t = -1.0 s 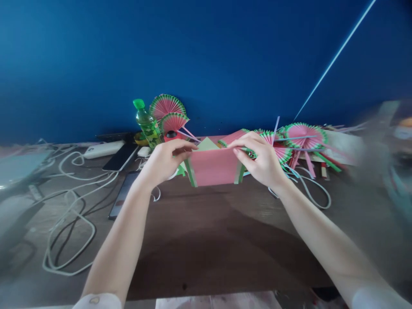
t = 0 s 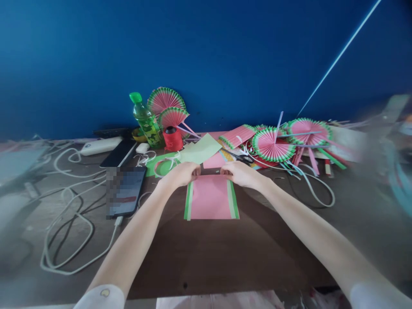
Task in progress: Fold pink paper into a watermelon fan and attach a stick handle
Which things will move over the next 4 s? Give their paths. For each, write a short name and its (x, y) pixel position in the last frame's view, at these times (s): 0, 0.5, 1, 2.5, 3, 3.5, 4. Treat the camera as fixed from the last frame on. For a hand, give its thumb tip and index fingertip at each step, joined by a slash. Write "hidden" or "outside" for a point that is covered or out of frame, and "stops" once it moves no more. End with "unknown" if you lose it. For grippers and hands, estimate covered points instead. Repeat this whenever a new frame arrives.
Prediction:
pink paper sheet with green edges: (211, 197) (212, 197) (212, 199) (213, 200) (219, 213) (211, 208) (214, 208)
left hand: (195, 177)/(199, 177) (193, 178)/(198, 178) (196, 178)/(201, 178) (197, 180)/(199, 181) (201, 189)/(204, 191) (202, 189)/(199, 189) (194, 189)/(195, 190)
right hand: (224, 175)/(221, 177) (228, 175)/(223, 179) (226, 177)/(220, 178) (227, 178)/(222, 179) (225, 185)/(223, 183) (222, 186)/(222, 188) (225, 183)/(227, 187)

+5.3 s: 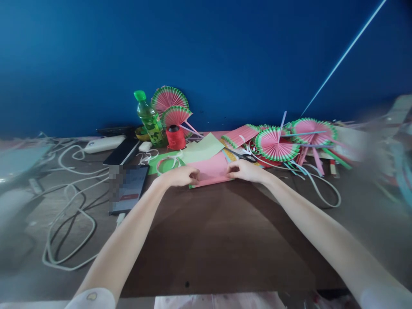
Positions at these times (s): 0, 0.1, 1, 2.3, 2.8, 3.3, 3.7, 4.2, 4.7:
pink paper sheet with green edges: (211, 171) (211, 171) (210, 172) (211, 172) (210, 174) (211, 171) (209, 167) (210, 166) (216, 158)
left hand: (197, 184)/(195, 184) (198, 185)/(195, 184) (196, 187)/(195, 183) (193, 185)/(206, 186) (192, 186)/(195, 187) (194, 183)/(197, 180) (194, 171)/(198, 165) (193, 167)/(194, 166) (192, 150)/(195, 148)
right hand: (227, 176)/(227, 178) (226, 177)/(228, 179) (226, 181)/(227, 180) (231, 179)/(218, 184) (226, 184)/(223, 186) (229, 182)/(226, 184) (229, 167)/(222, 169) (229, 164)/(223, 165) (240, 149)/(229, 150)

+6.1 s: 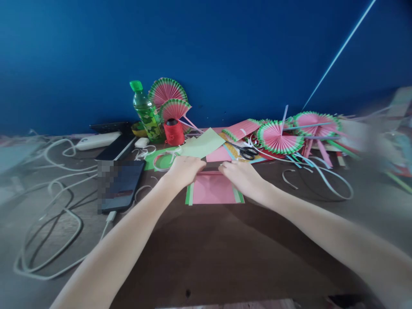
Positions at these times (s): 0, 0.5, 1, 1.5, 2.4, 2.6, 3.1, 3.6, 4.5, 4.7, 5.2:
pink paper sheet with green edges: (213, 188) (211, 190) (211, 191) (212, 190) (209, 189) (212, 188) (214, 149) (212, 172) stops
left hand: (193, 172)/(199, 174) (187, 180)/(197, 182) (197, 179)/(202, 182) (201, 174)/(201, 175) (198, 174)/(195, 171) (201, 173)/(196, 173) (198, 149)/(200, 152) (199, 179)/(200, 177) (196, 185)/(196, 182) stops
right hand: (229, 171)/(224, 174) (233, 186)/(229, 186) (231, 184)/(217, 174) (223, 177)/(222, 179) (223, 175)/(223, 175) (224, 173)/(223, 173) (230, 148)/(226, 150) (227, 176)/(223, 175) (226, 181)/(227, 180) (226, 181)/(225, 180) (225, 181)/(222, 179)

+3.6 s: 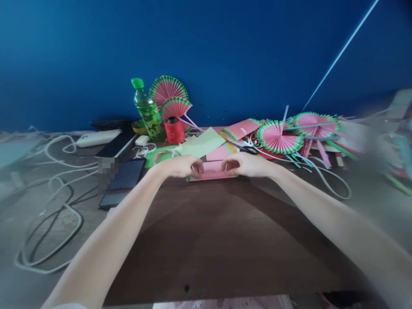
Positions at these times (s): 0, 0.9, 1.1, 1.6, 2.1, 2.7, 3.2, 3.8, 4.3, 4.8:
pink paper sheet with green edges: (212, 171) (213, 172) (213, 173) (212, 173) (212, 173) (211, 173) (210, 168) (213, 177) (213, 181) (215, 180)
left hand: (199, 178)/(200, 175) (196, 183)/(197, 180) (196, 184)/(197, 180) (198, 184)/(199, 179) (196, 184)/(208, 179) (191, 184)/(197, 183) (193, 174)/(195, 173) (193, 166)/(194, 166) (195, 171)/(196, 169) (194, 171)/(197, 169)
right hand: (227, 175)/(223, 174) (226, 180)/(227, 178) (226, 179)/(225, 178) (225, 180)/(222, 177) (227, 179)/(214, 183) (230, 179)/(228, 180) (227, 177)/(225, 173) (229, 166)/(226, 165) (228, 170)/(226, 170) (230, 166)/(228, 168)

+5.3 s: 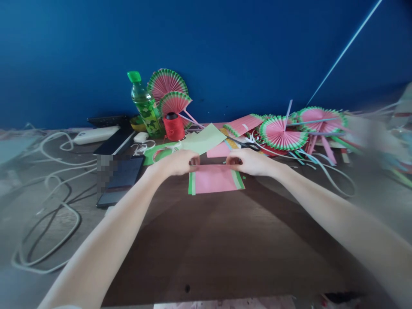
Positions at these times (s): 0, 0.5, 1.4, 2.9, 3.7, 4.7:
left hand: (196, 169)/(197, 167) (196, 169)/(196, 169) (193, 172)/(195, 172) (206, 181)/(211, 173) (205, 172)/(206, 173) (202, 180)/(209, 176)
right hand: (230, 167)/(228, 167) (230, 168)/(227, 168) (235, 168)/(228, 170) (232, 182)/(223, 173) (228, 171)/(226, 171) (229, 187)/(227, 190)

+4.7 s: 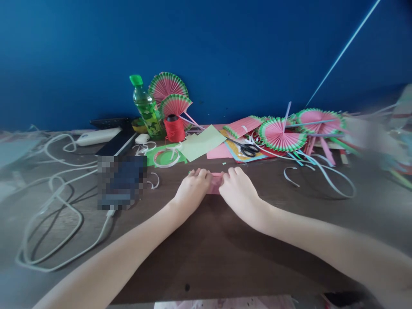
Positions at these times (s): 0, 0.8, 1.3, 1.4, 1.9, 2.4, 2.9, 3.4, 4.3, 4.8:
pink paper sheet with green edges: (215, 183) (216, 185) (217, 184) (217, 184) (214, 169) stops
left hand: (202, 181)/(208, 177) (205, 175)/(204, 176) (208, 174)/(207, 173) (208, 174)/(207, 173) (202, 165)/(205, 163) (204, 173)/(203, 174) (200, 170)/(198, 173) (200, 171)/(198, 172) (199, 172)/(198, 173) (198, 171)/(209, 169)
right hand: (228, 188)/(226, 190) (230, 175)/(229, 176) (231, 174)/(226, 172) (231, 174)/(227, 173) (231, 159)/(227, 162) (235, 167)/(230, 169) (233, 172)/(231, 173) stops

